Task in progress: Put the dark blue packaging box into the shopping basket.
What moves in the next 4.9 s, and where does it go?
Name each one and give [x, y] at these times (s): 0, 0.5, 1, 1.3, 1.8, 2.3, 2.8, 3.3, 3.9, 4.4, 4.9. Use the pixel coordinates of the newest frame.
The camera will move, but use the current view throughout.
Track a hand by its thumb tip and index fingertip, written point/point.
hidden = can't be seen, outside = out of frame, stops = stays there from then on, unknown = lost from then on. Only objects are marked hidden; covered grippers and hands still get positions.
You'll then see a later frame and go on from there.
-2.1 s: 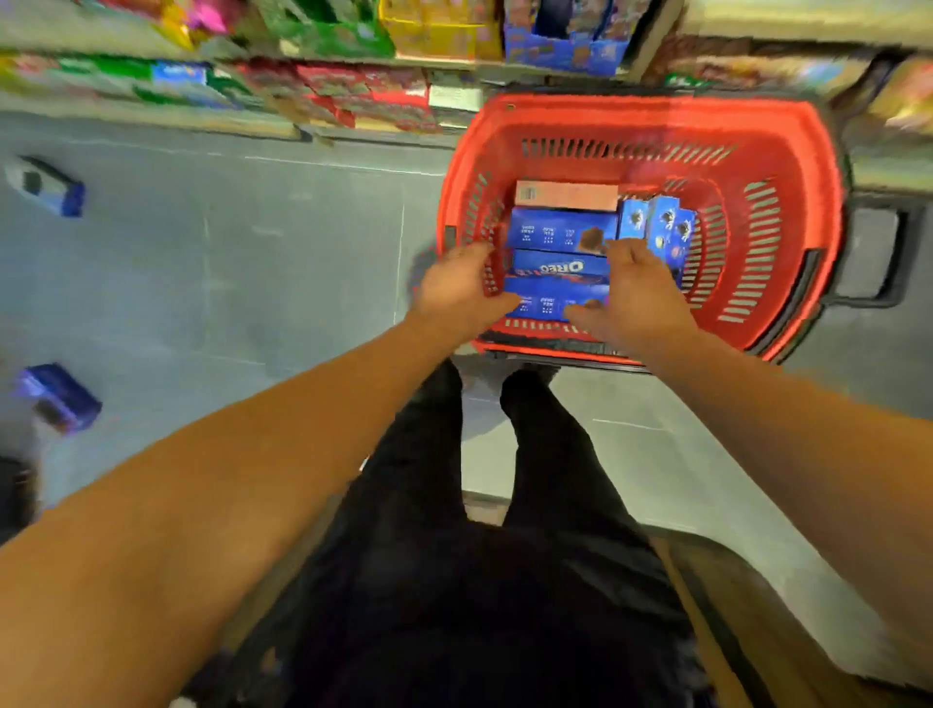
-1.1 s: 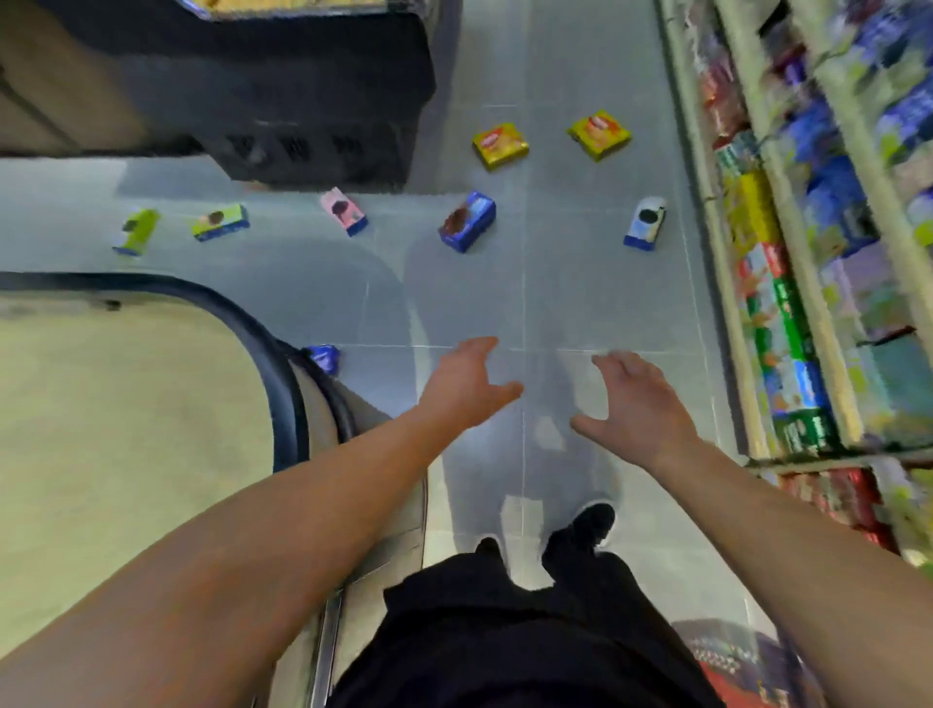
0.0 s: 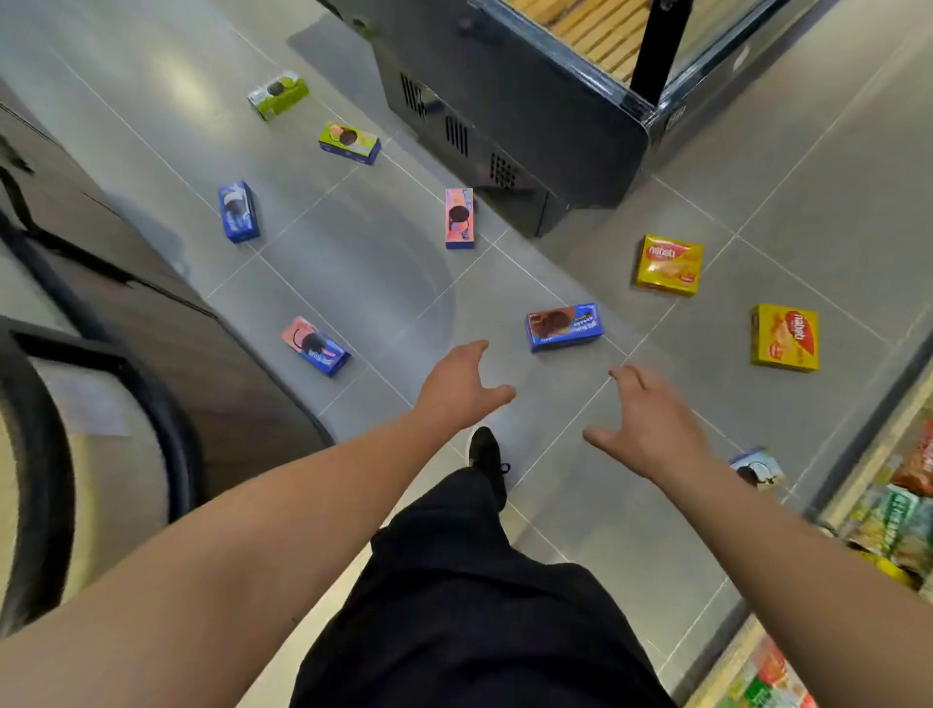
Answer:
blue and brown chocolate Oreo box: [564, 326] [564, 326] [564, 326] [564, 326] [559, 323] [563, 338] [547, 323] [543, 394] outside outside outside
left hand: [512, 385]/[482, 339] [584, 299]/[546, 268] [600, 323]/[564, 301] [570, 343]/[541, 318] [545, 344]/[534, 307] [550, 357]/[533, 319] [553, 352]/[502, 305] [576, 437]/[476, 424] outside outside outside
right hand: [582, 426]/[614, 367] [661, 316]/[664, 268] [660, 331]/[654, 299] [610, 341]/[608, 313] [580, 339]/[573, 299] [596, 346]/[576, 306] [602, 325]/[556, 272] [604, 362]/[516, 336] outside outside outside

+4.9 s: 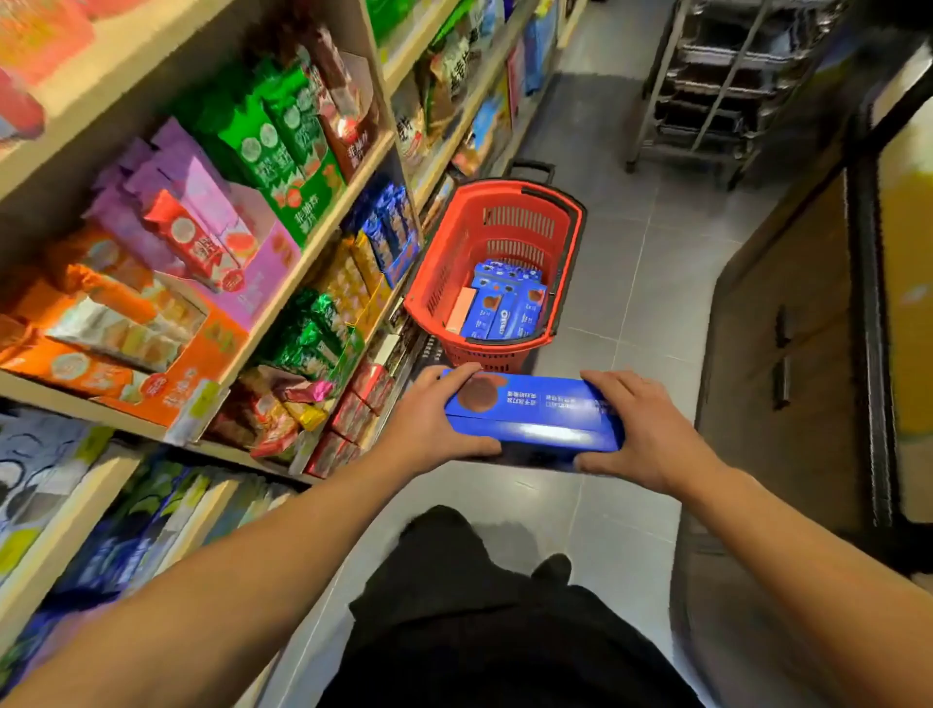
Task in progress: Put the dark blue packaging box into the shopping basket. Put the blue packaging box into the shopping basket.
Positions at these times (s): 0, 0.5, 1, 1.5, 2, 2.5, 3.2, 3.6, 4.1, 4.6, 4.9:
blue and brown chocolate Oreo box: [534, 413] [538, 273] [518, 207] [490, 254] [495, 303] [493, 308] [493, 308] [493, 308] hidden hidden hidden
left hand: [498, 446]/[480, 365] [514, 302]/[489, 258] [511, 227]/[474, 211] [500, 267]/[463, 269] [504, 319]/[473, 325] [495, 281]/[476, 286] [534, 275]/[495, 307] [652, 444]/[649, 516] outside outside outside
right hand: [572, 462]/[584, 374] [572, 287]/[571, 245] [554, 213]/[535, 186] [517, 249]/[488, 233] [517, 296]/[487, 284] [513, 268]/[491, 253] [544, 254]/[493, 255] [615, 400]/[555, 439] [762, 698]/outside outside outside

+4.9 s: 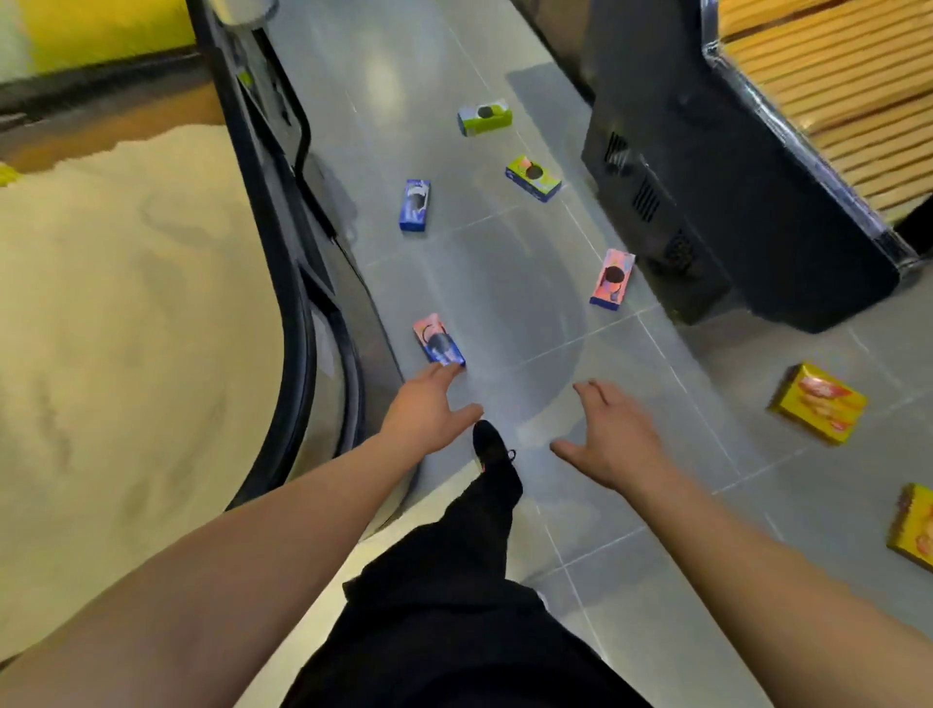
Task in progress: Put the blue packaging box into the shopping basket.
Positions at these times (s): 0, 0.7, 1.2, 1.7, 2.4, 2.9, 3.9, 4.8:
blue and pink strawberry Oreo box: [439, 342] [439, 342] [439, 342] [436, 340] [465, 333] [484, 282] [464, 256] outside
left hand: [477, 407]/[456, 364] [475, 231]/[449, 222] [473, 239]/[444, 244] [460, 334]/[435, 338] [475, 340]/[448, 335] [462, 271]/[458, 269] [460, 259]/[432, 277] outside
right hand: [548, 436]/[579, 379] [533, 218]/[537, 183] [506, 234]/[488, 215] [479, 321]/[465, 307] [491, 321]/[462, 298] [503, 250]/[487, 242] [459, 195]/[423, 185] outside

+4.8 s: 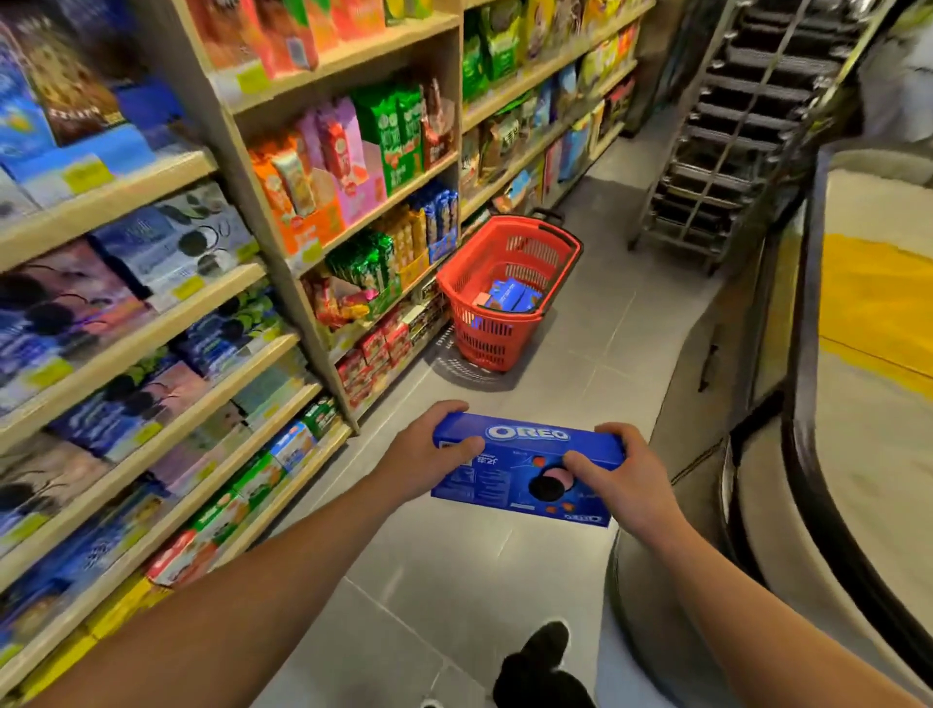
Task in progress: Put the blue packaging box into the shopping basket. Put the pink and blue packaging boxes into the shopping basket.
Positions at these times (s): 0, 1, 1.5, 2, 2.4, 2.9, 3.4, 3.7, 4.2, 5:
blue and pink strawberry Oreo box: [526, 467] [499, 216] [491, 188] [501, 201] [482, 249] [487, 294] [486, 257] [486, 257] hidden hidden
left hand: [479, 436]/[469, 408] [471, 212]/[462, 209] [470, 186]/[461, 187] [494, 206]/[478, 206] [478, 257]/[465, 257] [483, 302]/[471, 307] [494, 257]/[485, 262] [510, 230]/[497, 238] [534, 269]/[515, 287] [622, 510]/[635, 567]
right hand: [563, 453]/[593, 433] [512, 201]/[523, 195] [502, 179]/[509, 174] [510, 197]/[504, 194] [490, 245]/[483, 238] [494, 290]/[488, 285] [510, 255]/[500, 250] [525, 232]/[508, 227] [533, 248]/[498, 249] [571, 464]/[529, 505]

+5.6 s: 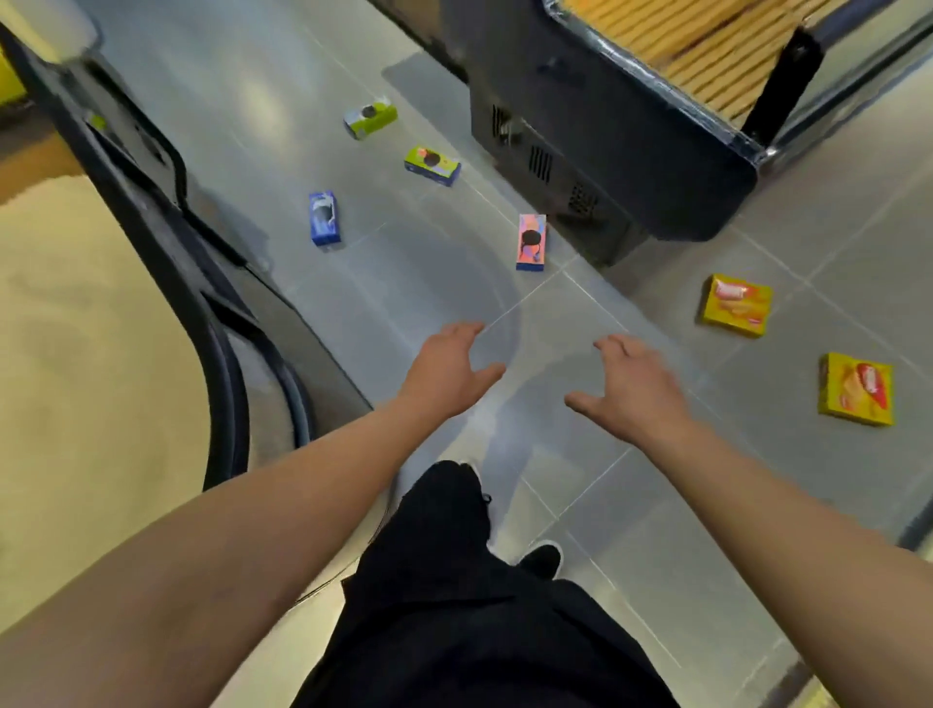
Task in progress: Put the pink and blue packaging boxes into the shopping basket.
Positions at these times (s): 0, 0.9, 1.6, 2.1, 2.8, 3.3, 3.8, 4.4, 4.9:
pink Oreo box with blue sides: [531, 242] [531, 242] [531, 242] [530, 239] [475, 171] [407, 67] [400, 30] [366, 153] [434, 559]
left hand: [499, 362]/[478, 321] [456, 143]/[440, 137] [479, 215]/[472, 212] [514, 254]/[512, 253] [458, 183]/[455, 179] [389, 36]/[368, 24] [386, 18]/[362, 15] [377, 161]/[332, 187] [491, 607]/outside
right hand: [564, 395]/[596, 341] [497, 167]/[518, 150] [508, 227]/[524, 226] [530, 255]/[530, 259] [470, 175]/[472, 185] [418, 58]/[431, 57] [415, 3]/outside [359, 99]/[343, 123] [394, 522]/[368, 528]

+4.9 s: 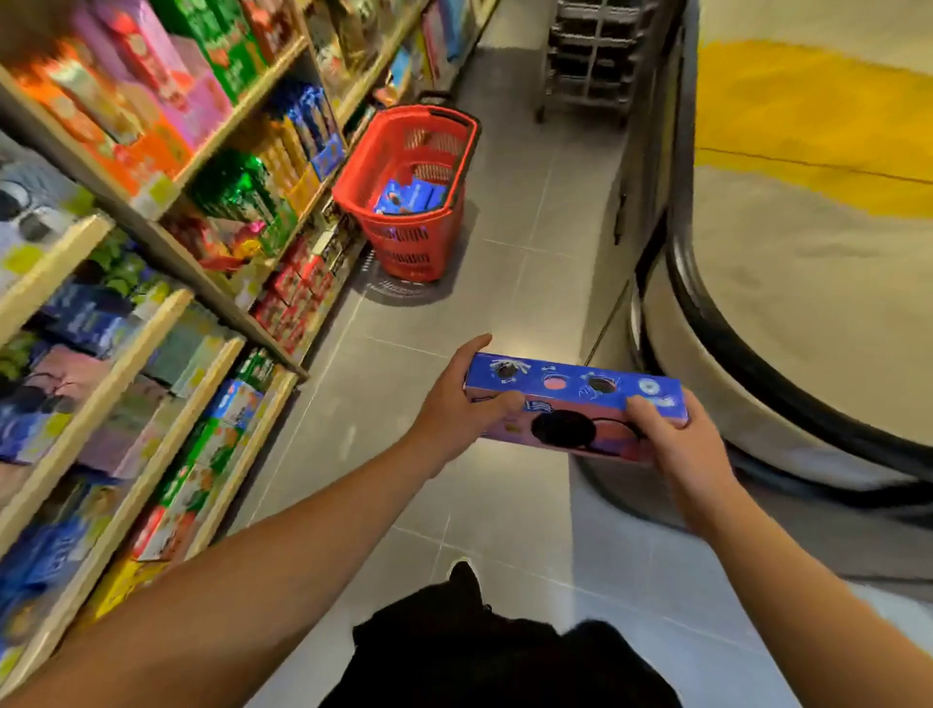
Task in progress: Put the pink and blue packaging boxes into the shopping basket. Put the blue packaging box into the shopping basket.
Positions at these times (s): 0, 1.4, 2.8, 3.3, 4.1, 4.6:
pink Oreo box with blue sides: [573, 406] [407, 95] [385, 181] [385, 181] hidden hidden
left hand: [523, 401]/[493, 342] [382, 94]/[368, 92] [378, 178]/[363, 193] [393, 114]/[371, 126] [446, 188]/[434, 223] [554, 351]/[575, 397]
right hand: [626, 404]/[633, 392] [420, 68]/[419, 55] [393, 160]/[389, 160] [404, 98]/[387, 97] [431, 174]/[396, 192] [504, 334]/[478, 378]

